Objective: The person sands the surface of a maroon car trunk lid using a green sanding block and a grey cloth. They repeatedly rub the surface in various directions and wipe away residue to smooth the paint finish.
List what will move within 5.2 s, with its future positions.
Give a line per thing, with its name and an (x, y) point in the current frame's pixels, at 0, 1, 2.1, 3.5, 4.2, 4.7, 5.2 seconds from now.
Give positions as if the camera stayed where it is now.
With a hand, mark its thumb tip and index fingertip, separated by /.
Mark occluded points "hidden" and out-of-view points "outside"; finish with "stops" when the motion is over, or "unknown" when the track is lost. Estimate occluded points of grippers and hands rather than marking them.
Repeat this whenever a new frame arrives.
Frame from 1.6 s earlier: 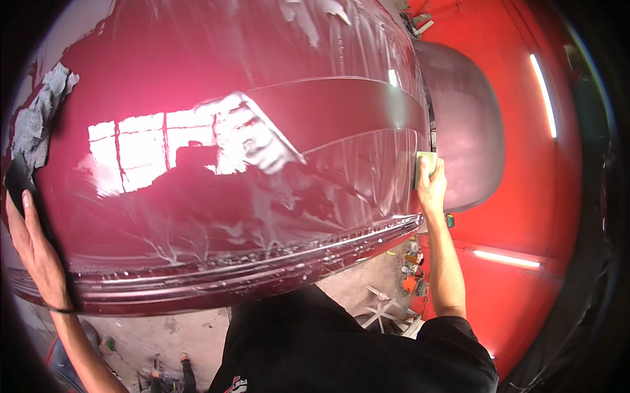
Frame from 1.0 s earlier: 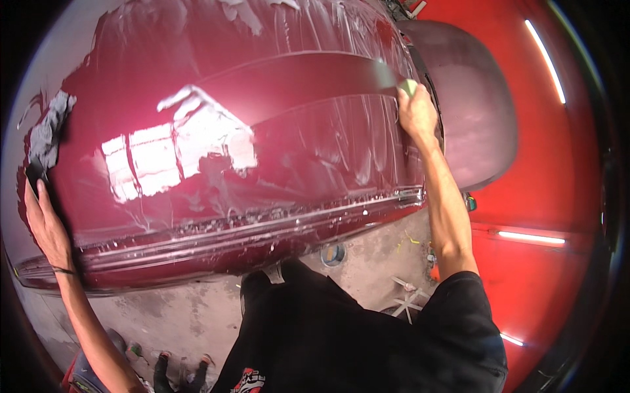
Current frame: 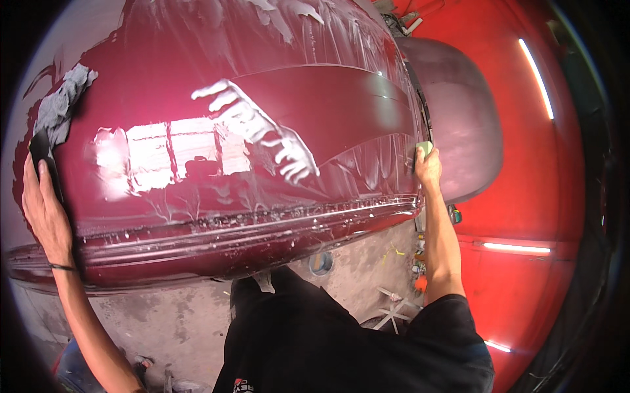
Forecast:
green sanding block: (423, 149) (405, 72) (417, 90) (414, 108) (212, 54) (406, 153) (426, 183)
black sandpaper sheet: (41, 152) (37, 172) (47, 163) (44, 162) (53, 151) (31, 159) hidden
left hand: (41, 172)/(32, 154) (37, 183)/(27, 168) (43, 175)/(34, 158) (42, 174)/(33, 157) (50, 161)/(42, 143) (34, 158)/(36, 154) unknown
right hand: (419, 147)/(430, 152) (401, 72)/(410, 75) (413, 91)/(422, 93) (411, 108)/(421, 113) (229, 63)/(239, 43) (405, 154)/(411, 142) (428, 182)/(423, 175)

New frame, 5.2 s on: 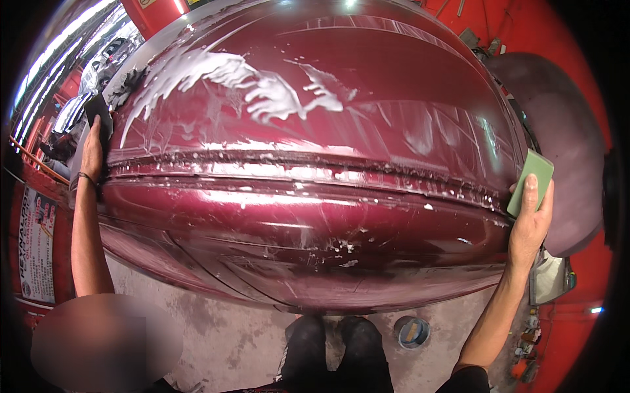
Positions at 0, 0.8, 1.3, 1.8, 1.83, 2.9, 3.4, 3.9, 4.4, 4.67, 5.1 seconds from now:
green sanding block: (531, 183) (529, 177) (529, 188) (460, 86) (443, 77) (155, 148) (278, 56) (265, 27) (295, 1) (291, 34) (311, 3)
black sandpaper sheet: (97, 113) (99, 106) (110, 115) (225, 58) (256, 53) (154, 154) (266, 67) (258, 36) (272, 40) (281, 43) (305, 10)
grey cloth: (125, 88) (125, 88) (125, 88) (125, 88) (125, 88) (141, 84) (161, 62) (187, 0) outside (151, 68) (143, 66)
left hand: (97, 120)/(106, 117) (101, 120)/(104, 108) (105, 122)/(105, 119) (228, 64)/(237, 51) (259, 56)/(265, 45) (146, 84)/(142, 73) (154, 70)/(160, 61) (193, 7)/outside outside (158, 67)/(149, 63) (152, 60)/(147, 62)
right hand: (532, 175)/(525, 173) (534, 174)/(526, 172) (529, 182)/(526, 179) (456, 71)/(455, 68) (434, 57)/(437, 59) (166, 146)/(173, 119) (261, 64)/(285, 47) (259, 33)/(280, 20) (286, 19)/(306, 9) (281, 47)/(303, 32) (306, 10)/(325, 1)

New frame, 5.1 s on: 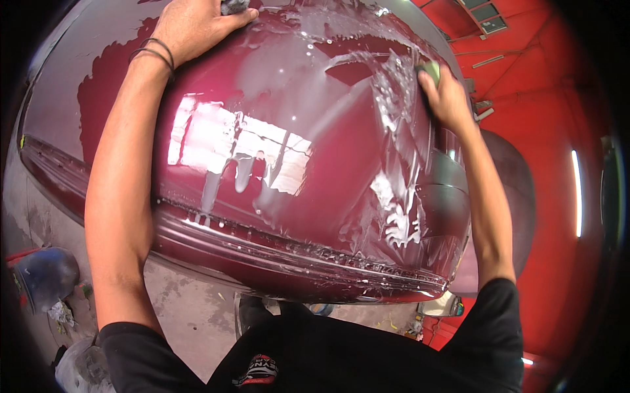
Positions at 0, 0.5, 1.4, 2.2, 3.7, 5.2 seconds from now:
green sanding block: (431, 72) (441, 66) (432, 64) (397, 38) (350, 26) (416, 20)
black sandpaper sheet: (420, 71) (430, 65) (420, 63) (383, 38) (333, 30) (405, 21)
grey cloth: (233, 6) (238, 10) (251, 9) (245, 9) (256, 5) (250, 5)
right hand: (425, 78)/(440, 79) (434, 70)/(447, 74) (420, 68)/(436, 72) (388, 45)/(409, 48) (335, 35)/(363, 32) (406, 25)/(424, 32)

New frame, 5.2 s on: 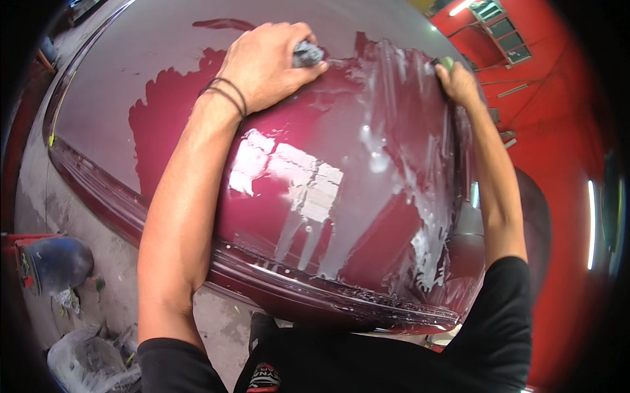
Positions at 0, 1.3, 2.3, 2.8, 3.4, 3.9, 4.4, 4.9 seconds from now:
green sanding block: (447, 64) (471, 114) (466, 156) (439, 163) (424, 119) (416, 47) (396, 34) (366, 74)
black sandpaper sheet: (436, 64) (461, 112) (455, 151) (426, 159) (409, 116) (402, 48) (382, 37) (350, 78)
grey cloth: (307, 54) (285, 54) (286, 52) (287, 50) (299, 51) (324, 55) (333, 57) (303, 56)
left hand: (319, 64)/(303, 48) (307, 65)/(295, 46) (309, 63)/(296, 44) (308, 62)/(294, 45) (314, 63)/(295, 46) (329, 68)/(314, 52) (334, 70)/(319, 54) (314, 66)/(298, 49)
right hand: (438, 69)/(453, 75) (463, 117)/(474, 121) (458, 157)/(470, 156) (433, 163)/(448, 155) (410, 126)/(429, 116) (403, 55)/(420, 53) (382, 41)/(401, 39) (355, 88)/(377, 75)

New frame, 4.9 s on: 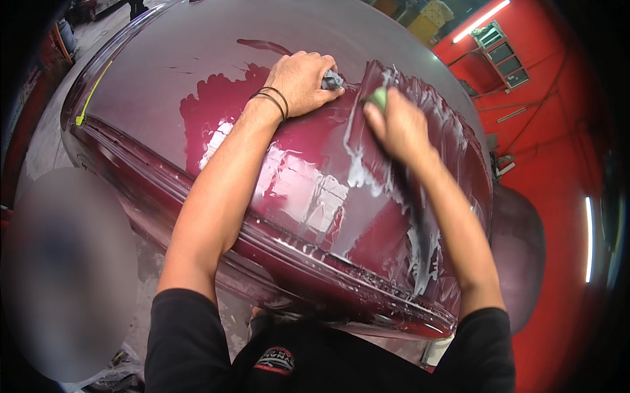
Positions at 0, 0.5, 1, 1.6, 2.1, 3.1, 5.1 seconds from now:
green sanding block: (379, 99) (414, 153) (433, 100) (456, 106) (472, 132) (468, 173) (384, 121)
black sandpaper sheet: (366, 101) (401, 151) (424, 100) (449, 105) (465, 130) (459, 170) (370, 121)
grey cloth: (332, 81) (330, 78) (327, 78) (322, 74) (322, 76) (316, 74) (332, 76)
right hand: (369, 109)/(387, 101) (401, 152)/(418, 144) (425, 106)/(439, 108) (447, 113)/(460, 117) (463, 132)/(474, 136) (457, 173)/(467, 172) (372, 131)/(390, 120)

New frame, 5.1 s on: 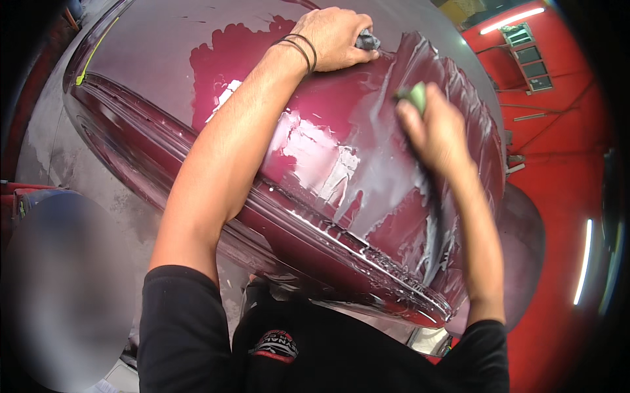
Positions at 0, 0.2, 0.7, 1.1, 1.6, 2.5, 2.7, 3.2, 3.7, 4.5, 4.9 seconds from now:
green sanding block: (416, 97) (416, 79) (447, 229) (363, 126) (318, 157) (400, 215) (444, 223) (457, 234) (489, 186) (467, 263) (501, 213)
black sandpaper sheet: (402, 95) (401, 77) (435, 227) (345, 126) (301, 162) (385, 209) (432, 215) (450, 224) (483, 180) (462, 254) (498, 207)
grey cloth: (366, 41) (375, 43) (369, 33) hidden hidden hidden hidden (327, 7) (323, 9) stops
left hand: (373, 55)/(359, 37) (380, 56)/(365, 39) (372, 36)/(358, 30) (378, 34)/(358, 31) (385, 24)/(366, 26) (362, 29)/(350, 30) (369, 31)/(356, 34) (351, 23)/(333, 19) (349, 24)/(334, 15) (346, 23)/(325, 15) (344, 22)/(327, 11)
right hand: (403, 106)/(423, 98) (401, 89)/(422, 82) (435, 238)/(448, 222) (352, 145)/(372, 125) (313, 176)/(330, 151) (386, 224)/(406, 208) (430, 225)/(448, 220) (446, 235)/(461, 231) (479, 186)/(490, 192) (458, 260)/(468, 260) (497, 210)/(502, 218)

